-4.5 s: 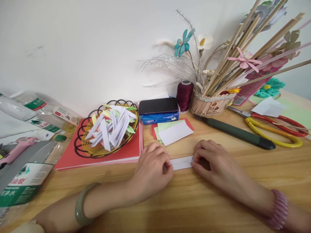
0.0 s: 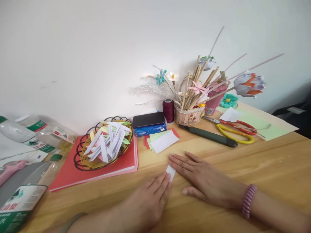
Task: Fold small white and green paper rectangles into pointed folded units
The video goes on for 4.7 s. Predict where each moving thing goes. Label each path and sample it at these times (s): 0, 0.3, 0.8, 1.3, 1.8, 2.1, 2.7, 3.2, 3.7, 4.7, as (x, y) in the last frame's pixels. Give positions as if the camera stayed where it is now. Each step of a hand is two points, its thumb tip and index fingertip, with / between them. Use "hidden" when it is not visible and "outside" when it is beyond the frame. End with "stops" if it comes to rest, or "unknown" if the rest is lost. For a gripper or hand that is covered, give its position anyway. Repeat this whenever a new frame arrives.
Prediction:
white folded paper strip: (170, 173) (171, 175) (168, 176) (168, 195) (165, 191) (166, 189) (169, 186) (169, 185) (164, 185) (161, 186)
left hand: (165, 199)/(172, 184) (164, 199)/(171, 185) (159, 199)/(167, 186) (164, 205)/(161, 202) (158, 192)/(162, 192) (157, 190)/(158, 190) (159, 197)/(167, 185) (155, 205)/(158, 195) (159, 193)/(160, 190) (155, 188)/(157, 189)
right hand: (183, 193)/(169, 164) (177, 214)/(166, 169) (181, 194)/(171, 163) (178, 201)/(170, 187) (171, 186)/(170, 188) (172, 179)/(171, 181) (172, 177)/(176, 179) (177, 174)/(182, 176) (171, 192)/(164, 178) (162, 193)/(166, 198)

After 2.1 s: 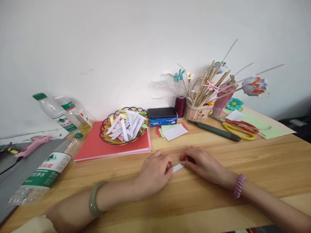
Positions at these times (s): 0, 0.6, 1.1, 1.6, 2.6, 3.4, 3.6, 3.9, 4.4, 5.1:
white folded paper strip: (177, 168) (180, 166) (180, 165) (177, 164) (174, 164) (178, 163) (179, 161) (180, 163) (182, 171) (183, 172)
left hand: (169, 168)/(171, 168) (171, 173)/(178, 165) (169, 178)/(170, 172) (172, 170)/(171, 169) (168, 166)/(169, 168) (176, 162)/(175, 164) (176, 157)/(175, 158) (179, 157)/(178, 164) (178, 170)/(181, 161) (174, 171)/(174, 173)
right hand: (183, 160)/(182, 162) (182, 160)/(186, 162) (187, 158)/(191, 160) (183, 169)/(177, 158) (177, 167)/(179, 172) (186, 165)/(194, 178) (188, 164)/(194, 175) (187, 164)/(192, 175) (190, 174)/(200, 190) (194, 175)/(199, 187)

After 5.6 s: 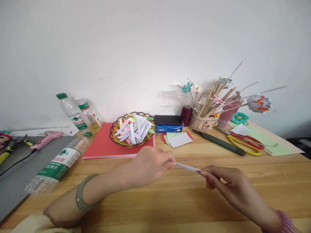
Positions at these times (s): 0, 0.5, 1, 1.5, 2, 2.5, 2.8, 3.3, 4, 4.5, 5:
white folded paper strip: (186, 167) (124, 120) hidden hidden hidden hidden hidden hidden hidden hidden hidden
white paper rectangle: (180, 140) (180, 140) (178, 140) (181, 136) (183, 174) (189, 187) (186, 184) (186, 185) stops
white paper rectangle: hidden hidden hidden hidden (178, 157) (182, 149) (184, 145) stops
left hand: (172, 161)/(170, 167) (123, 116)/(121, 119) (132, 114)/(132, 117) (166, 148)/(166, 149) (172, 181)/(170, 184) (173, 193)/(171, 197) (174, 191)/(171, 196) (175, 192)/(176, 199) (173, 188)/(174, 194) (170, 188)/(174, 192) (172, 186)/(179, 191)
right hand: (203, 172)/(208, 184) (202, 161)/(208, 174) (183, 146)/(180, 139) (186, 142)/(185, 137) (195, 180)/(187, 180) (196, 171)/(188, 156) (195, 193)/(189, 177) (198, 188)/(199, 193) (199, 183)/(201, 183) stops

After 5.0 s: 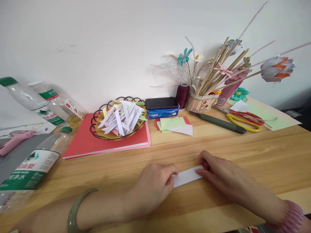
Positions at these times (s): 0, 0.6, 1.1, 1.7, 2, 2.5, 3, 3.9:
white paper rectangle: (187, 176) (188, 176) (187, 177) (187, 176) (186, 176) (189, 175) (189, 177) (185, 160)
left hand: (170, 176)/(179, 180) (172, 183)/(178, 179) (163, 194)/(175, 178) (181, 208)/(183, 185) (178, 210)/(181, 188) (182, 193)/(184, 186) (177, 195)/(181, 184) (173, 180)/(179, 169)
right hand: (200, 167)/(202, 169) (203, 170)/(201, 169) (189, 213)/(181, 180) (190, 215)/(181, 182) (193, 216)/(184, 180) (210, 205)/(199, 176) (213, 202)/(202, 176) (194, 193)/(183, 167)

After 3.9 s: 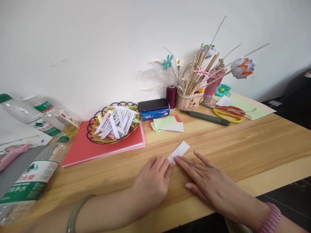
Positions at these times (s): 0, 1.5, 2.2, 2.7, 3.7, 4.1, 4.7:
white paper rectangle: (177, 154) (173, 158) (167, 160) (174, 165) (177, 158) stops
left hand: (167, 174)/(173, 163) (166, 169)/(167, 156) (176, 178)/(177, 173) (165, 169)/(173, 165) (167, 175)/(167, 175) (167, 175)/(165, 180) (166, 179)/(170, 172)
right hand: (186, 183)/(175, 160) (184, 155)/(186, 157) (175, 186)/(173, 187) (183, 174)/(176, 174) (179, 169)/(179, 174) (177, 166)/(181, 174) (177, 165)/(182, 172)

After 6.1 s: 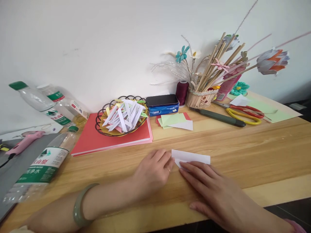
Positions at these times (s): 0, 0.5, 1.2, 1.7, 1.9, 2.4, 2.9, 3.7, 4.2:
white paper rectangle: (190, 160) (186, 160) (186, 161) (186, 162) (187, 161) (186, 161) (185, 165) (188, 176) (189, 177)
left hand: (173, 166)/(174, 160) (173, 170)/(177, 161) (170, 170)/(178, 164) (171, 171)/(178, 163) (170, 171)/(179, 164) (167, 166)/(174, 160) (172, 166)/(174, 162) (169, 161)/(176, 157) (168, 164)/(176, 160)
right hand: (189, 201)/(179, 169) (190, 185)/(181, 167) (191, 184)/(181, 167) (193, 185)/(178, 170) (193, 184)/(177, 170) (192, 181)/(179, 171) (188, 181)/(182, 178) (188, 159)/(181, 160) (190, 161)/(179, 160)

